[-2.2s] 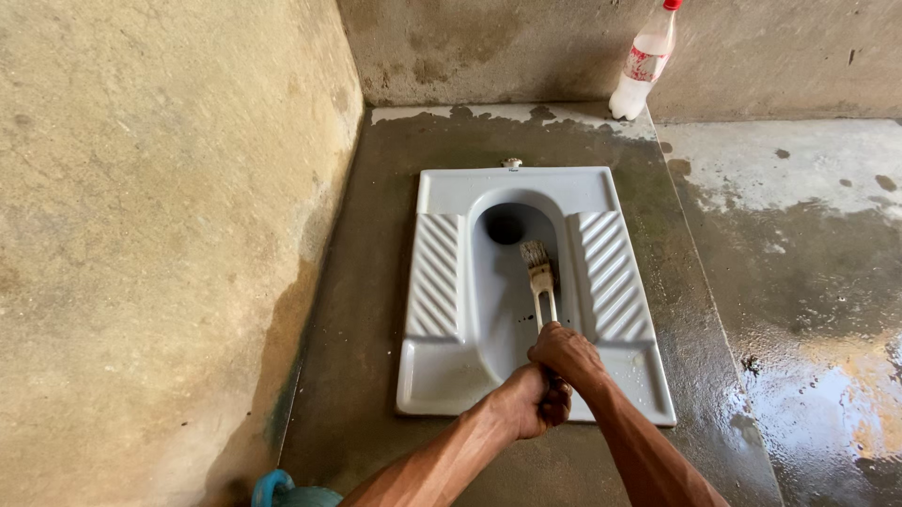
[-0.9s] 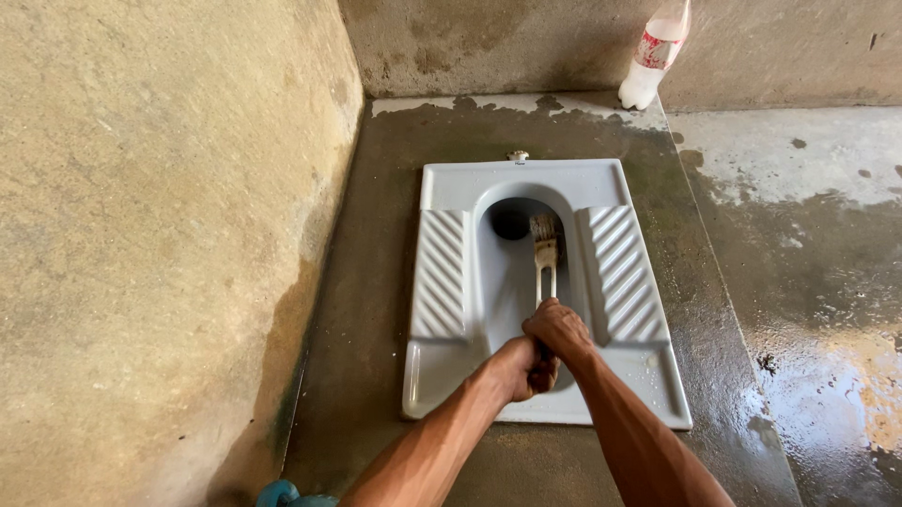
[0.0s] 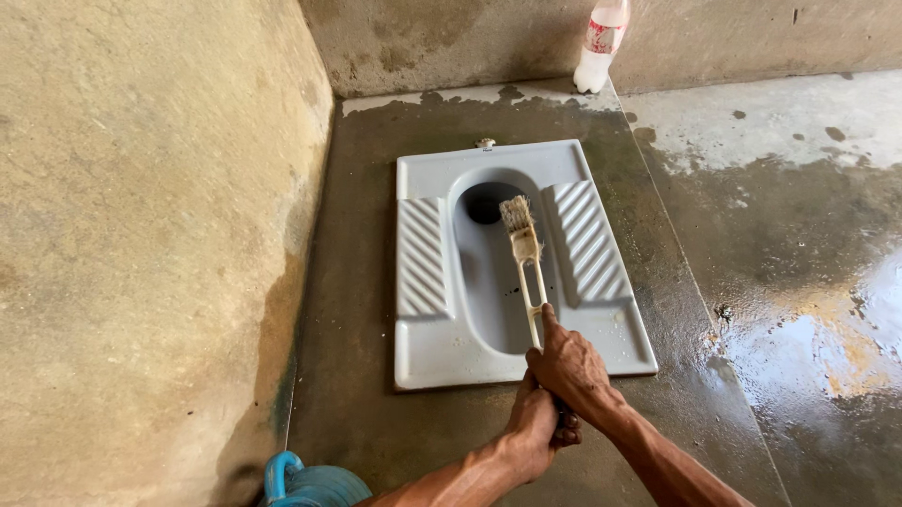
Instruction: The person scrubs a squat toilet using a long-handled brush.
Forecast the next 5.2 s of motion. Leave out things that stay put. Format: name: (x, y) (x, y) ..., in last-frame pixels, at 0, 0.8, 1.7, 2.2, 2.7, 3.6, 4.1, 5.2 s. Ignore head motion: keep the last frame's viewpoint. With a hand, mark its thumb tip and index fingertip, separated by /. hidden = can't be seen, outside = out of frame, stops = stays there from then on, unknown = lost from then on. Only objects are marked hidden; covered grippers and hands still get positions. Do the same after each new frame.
long-handled white toilet brush: (536, 304) (543, 276) (556, 336) (553, 303) (553, 295) (553, 282) (535, 246) (472, 269)
left hand: (554, 384)/(552, 364) (555, 331)/(565, 356) (556, 407)/(584, 445) (562, 377)/(579, 405) (563, 363)/(582, 390) (563, 339)/(581, 356) (545, 297)/(552, 305) (501, 343)/(475, 316)
right hand: (539, 352)/(551, 306) (546, 320)/(558, 280) (559, 391)/(570, 344) (555, 358)/(568, 315) (554, 349)/(567, 304) (552, 327)/(564, 292) (527, 284)/(546, 250) (468, 307)/(478, 281)

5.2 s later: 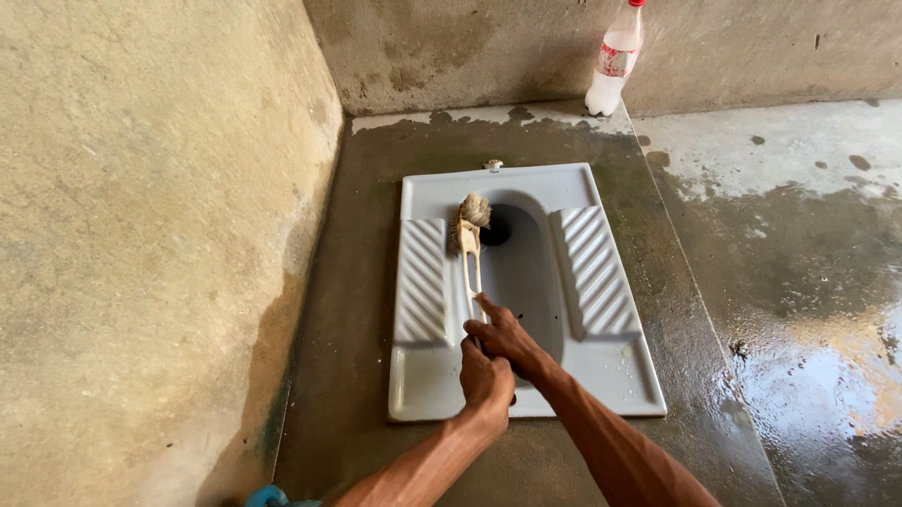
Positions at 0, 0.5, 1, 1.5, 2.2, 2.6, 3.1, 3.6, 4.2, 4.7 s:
long-handled white toilet brush: (475, 287) (482, 302) (479, 286) (478, 313) (470, 275) (455, 274) (456, 264) (456, 271) (461, 274) (462, 256)
left hand: (503, 366)/(477, 336) (515, 379)/(490, 356) (505, 362)/(487, 342) (508, 399)/(485, 379) (482, 347)/(477, 331) (456, 353)/(442, 318) (457, 329)/(453, 303) (455, 340)/(449, 318) (459, 337)/(449, 313) (453, 320)/(450, 298)
right hand: (470, 327)/(482, 299) (479, 344)/(492, 311) (467, 328)/(487, 294) (474, 369)/(493, 322) (460, 321)/(485, 277) (440, 312)/(467, 283) (445, 289)/(463, 272) (444, 302)/(461, 287) (452, 303)/(463, 287) (449, 285)/(465, 269)

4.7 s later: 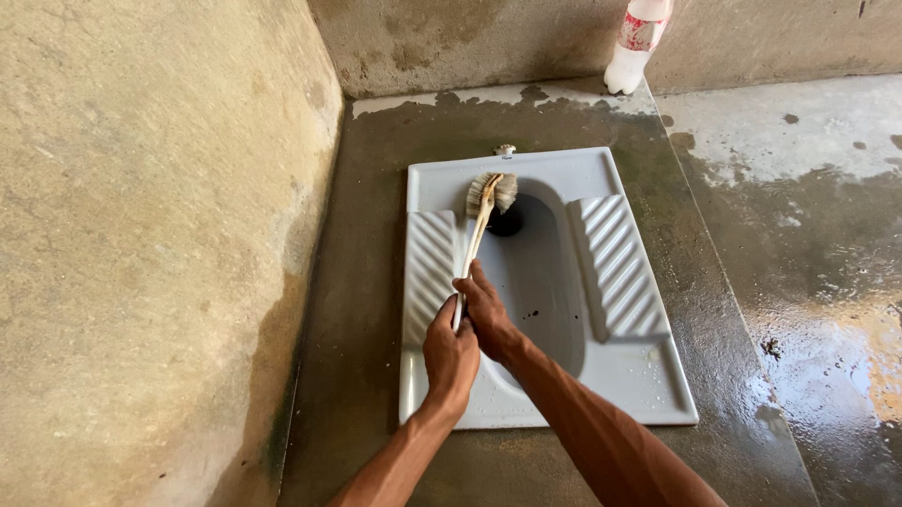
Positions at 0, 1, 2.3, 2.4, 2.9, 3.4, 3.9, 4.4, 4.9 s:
long-handled white toilet brush: (472, 253) (505, 301) (504, 311) (508, 309) (506, 315) (509, 281) (524, 318) (543, 285) (505, 297)
left hand: (464, 323)/(460, 299) (536, 372)/(508, 355) (545, 380)/(554, 376) (546, 381)/(556, 376) (554, 381)/(564, 375) (544, 337)/(555, 334) (572, 381)/(584, 384) (555, 341)/(559, 354) (537, 357)/(541, 357)
right hand: (459, 284)/(475, 266) (505, 341)/(515, 315) (518, 361)/(512, 363) (522, 360)/(517, 362) (520, 363)/(515, 369) (511, 325)/(507, 318) (537, 368)/(532, 358) (533, 321)/(549, 306) (503, 336)/(515, 313)

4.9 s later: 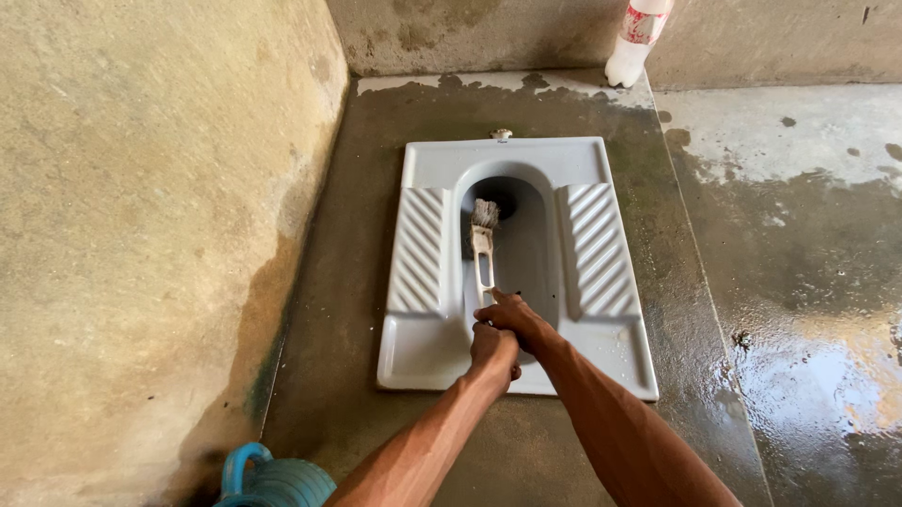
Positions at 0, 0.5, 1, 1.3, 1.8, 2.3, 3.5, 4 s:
long-handled white toilet brush: (485, 277) (479, 289) (486, 267) (482, 291) (484, 264) (487, 295) (486, 282) (493, 302)
left hand: (510, 334)/(514, 335) (528, 351)/(534, 352) (517, 324)/(526, 328) (531, 358)/(540, 362) (515, 314)/(525, 320) (542, 351)/(556, 358) (500, 330)/(516, 339) (508, 365)/(517, 367)
right hand: (480, 314)/(494, 295) (491, 342)/(489, 340) (488, 321)/(482, 311) (490, 336)/(492, 313) (491, 310)/(479, 299) (497, 331)/(497, 305) (477, 315)/(491, 293) (491, 343)/(508, 314)

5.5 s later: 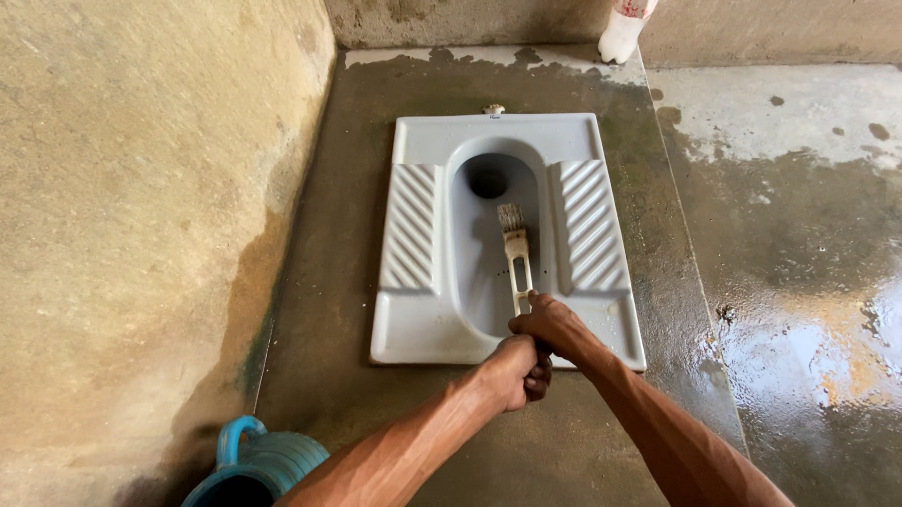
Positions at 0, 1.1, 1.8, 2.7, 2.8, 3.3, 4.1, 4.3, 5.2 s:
long-handled white toilet brush: (521, 282) (519, 248) (511, 253) (482, 270) (484, 286) (493, 294) (530, 334) (534, 305) (535, 305)
left hand: (541, 344)/(550, 352) (532, 302)/(533, 313) (528, 308)/(531, 317) (520, 329)/(535, 337) (529, 348)/(544, 358) (518, 357)/(532, 371) (564, 407)/(579, 419) (561, 362)/(569, 379) (553, 371)/(553, 388)
right hand: (520, 326)/(526, 309) (505, 288)/(524, 272) (498, 292)/(515, 286) (488, 324)/(485, 323) (495, 341)/(490, 342) (497, 350)/(493, 332) (539, 388)/(544, 352) (535, 353)/(535, 335) (535, 352)/(541, 339)

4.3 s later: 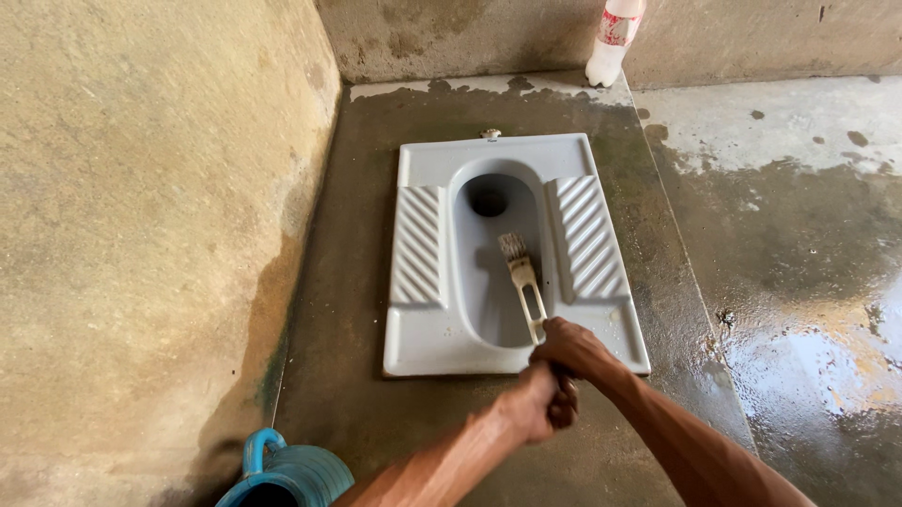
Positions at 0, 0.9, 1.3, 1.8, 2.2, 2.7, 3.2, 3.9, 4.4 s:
long-handled white toilet brush: (533, 311) (534, 311) (509, 291) (519, 295) (513, 281) (498, 291) (507, 273) (505, 273) (520, 272)
left hand: (561, 364)/(570, 379) (554, 373)/(555, 389) (521, 345)/(530, 358) (527, 350)/(533, 363) (514, 333)/(521, 347) (531, 348)/(545, 353) (531, 323)/(542, 330) (532, 320)/(538, 326) (538, 319)/(540, 329)
right hand: (537, 358)/(536, 341) (536, 358)/(542, 345) (507, 336)/(513, 316) (509, 337)/(519, 338) (501, 323)/(509, 318) (504, 332)/(509, 310) (502, 312)/(511, 291) (498, 311)/(509, 286) (513, 312)/(531, 284)

